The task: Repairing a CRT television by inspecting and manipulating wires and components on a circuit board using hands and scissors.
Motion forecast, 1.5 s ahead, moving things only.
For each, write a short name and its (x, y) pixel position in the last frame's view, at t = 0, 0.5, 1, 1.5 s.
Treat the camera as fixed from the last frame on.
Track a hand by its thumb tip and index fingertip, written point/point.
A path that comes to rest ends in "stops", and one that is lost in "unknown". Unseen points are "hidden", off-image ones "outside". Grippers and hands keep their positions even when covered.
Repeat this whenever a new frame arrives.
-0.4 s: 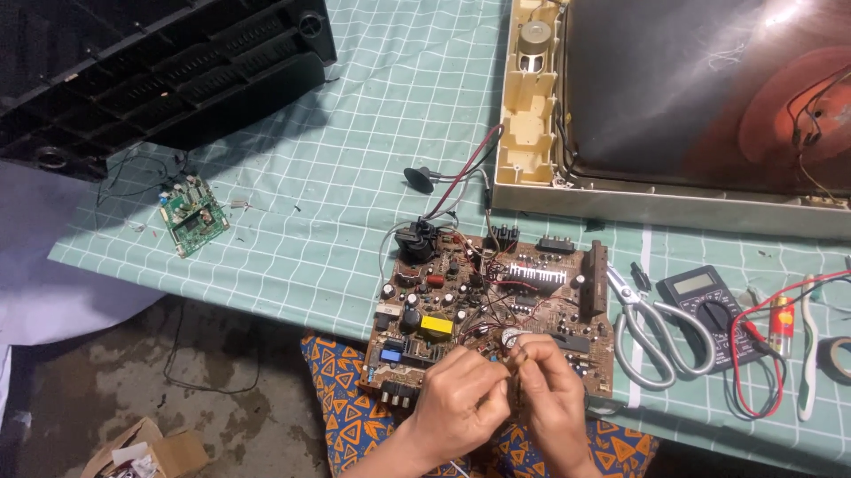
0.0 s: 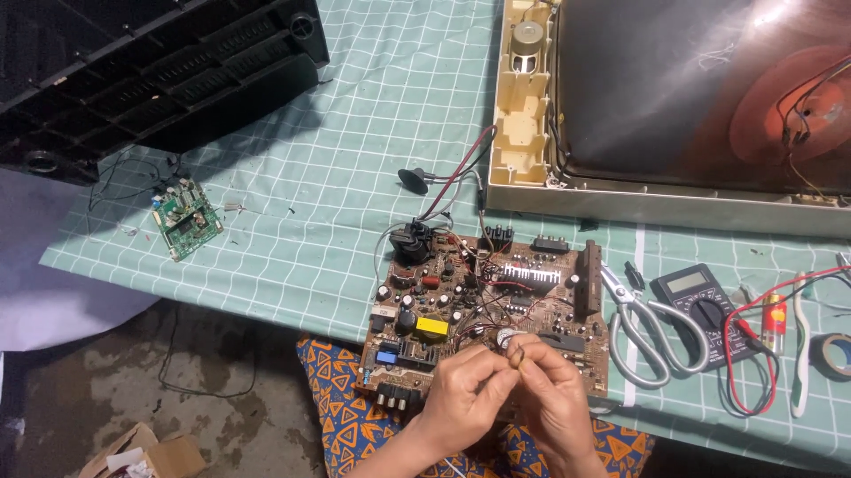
thin circuit board wire: (515, 358) (541, 361) (572, 347) (562, 348)
left hand: (518, 373)/(510, 382) (530, 381)/(523, 399) (393, 330)/(396, 310) (395, 312)/(391, 290)
right hand: (520, 366)/(513, 367) (549, 359)/(538, 362) (591, 352)/(579, 341) (586, 357)/(578, 340)

